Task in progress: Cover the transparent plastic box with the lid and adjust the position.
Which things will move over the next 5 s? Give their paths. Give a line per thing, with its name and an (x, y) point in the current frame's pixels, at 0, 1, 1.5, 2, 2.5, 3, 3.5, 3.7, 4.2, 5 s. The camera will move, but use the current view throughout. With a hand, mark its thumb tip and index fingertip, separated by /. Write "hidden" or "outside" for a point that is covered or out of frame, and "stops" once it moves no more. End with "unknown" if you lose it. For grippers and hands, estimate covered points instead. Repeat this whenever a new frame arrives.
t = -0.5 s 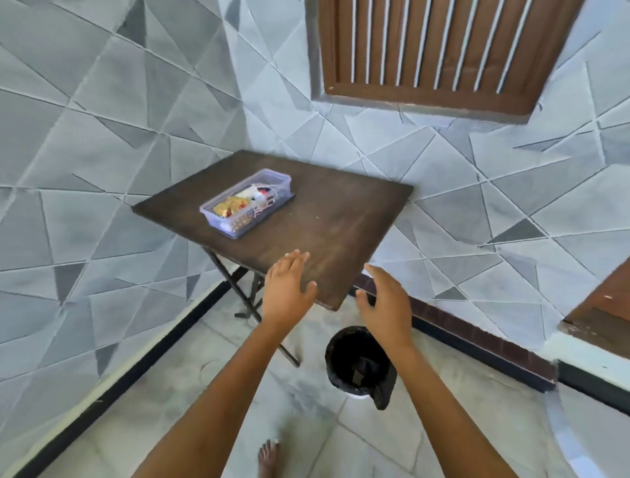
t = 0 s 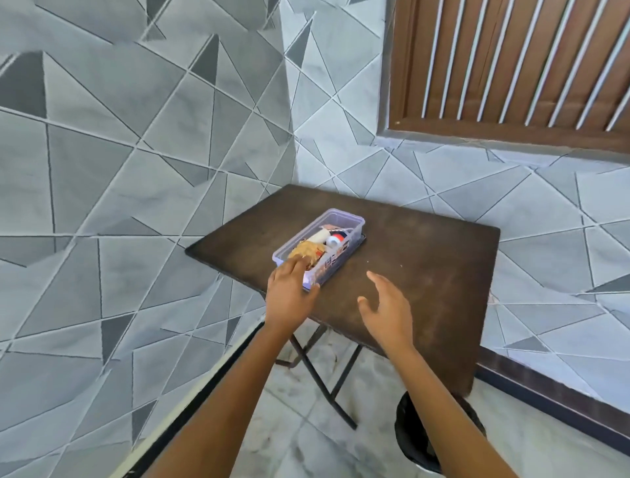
transparent plastic box of medicines: (320, 246) (318, 245) (312, 240) (283, 230) (288, 233) (317, 244) (308, 243) (310, 248) (324, 251) (329, 259)
dark grey plastic lid: (345, 259) (345, 259) (345, 259) (345, 259) (322, 259) (342, 241) (334, 236) (340, 242) (327, 240) (330, 250)
left hand: (316, 284)/(307, 260) (306, 239)/(304, 232) (297, 226)/(300, 225) (269, 217)/(271, 217) (274, 222)/(276, 220) (300, 232)/(305, 229) (317, 216)/(320, 219) (322, 229)/(323, 228) (321, 219)/(323, 217) (338, 210)/(340, 213)
right hand: (359, 296)/(368, 272) (326, 256)/(344, 251) (322, 246)/(323, 242) (294, 236)/(304, 238) (330, 256)/(348, 263) (352, 224)/(362, 226) (319, 225)/(327, 224) (315, 235)/(321, 235) (345, 247)/(355, 248) (366, 223)/(360, 232)

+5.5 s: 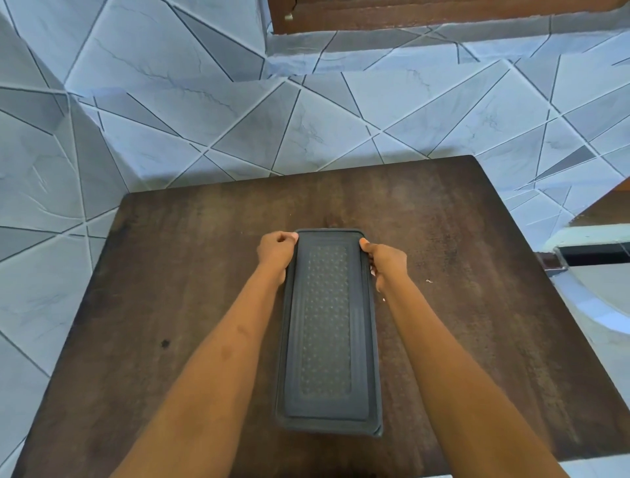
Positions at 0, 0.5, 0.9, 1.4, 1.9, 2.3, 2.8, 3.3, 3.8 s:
transparent plastic box of medicines: (329, 330) (328, 333) (329, 333) (329, 337) (328, 350) (328, 354) (329, 350) (320, 305) (314, 238)
dark grey plastic lid: (328, 321) (327, 326) (328, 328) (328, 333) (327, 346) (328, 351) (329, 347) (319, 293) (311, 218)
left hand: (294, 235)/(298, 239) (295, 276)/(296, 281) (295, 274)/(296, 282) (291, 317)/(289, 309) (287, 372)/(285, 365) (291, 390)/(287, 382) (287, 425)/(276, 397) (287, 351)/(271, 326) (285, 274)/(273, 256)
right hand: (357, 242)/(368, 253) (360, 283)/(362, 288) (360, 284)/(362, 289) (365, 328)/(369, 331) (367, 402)/(363, 390) (367, 410)/(374, 422) (363, 432)/(389, 436) (359, 349)/(369, 324) (344, 271)/(356, 256)

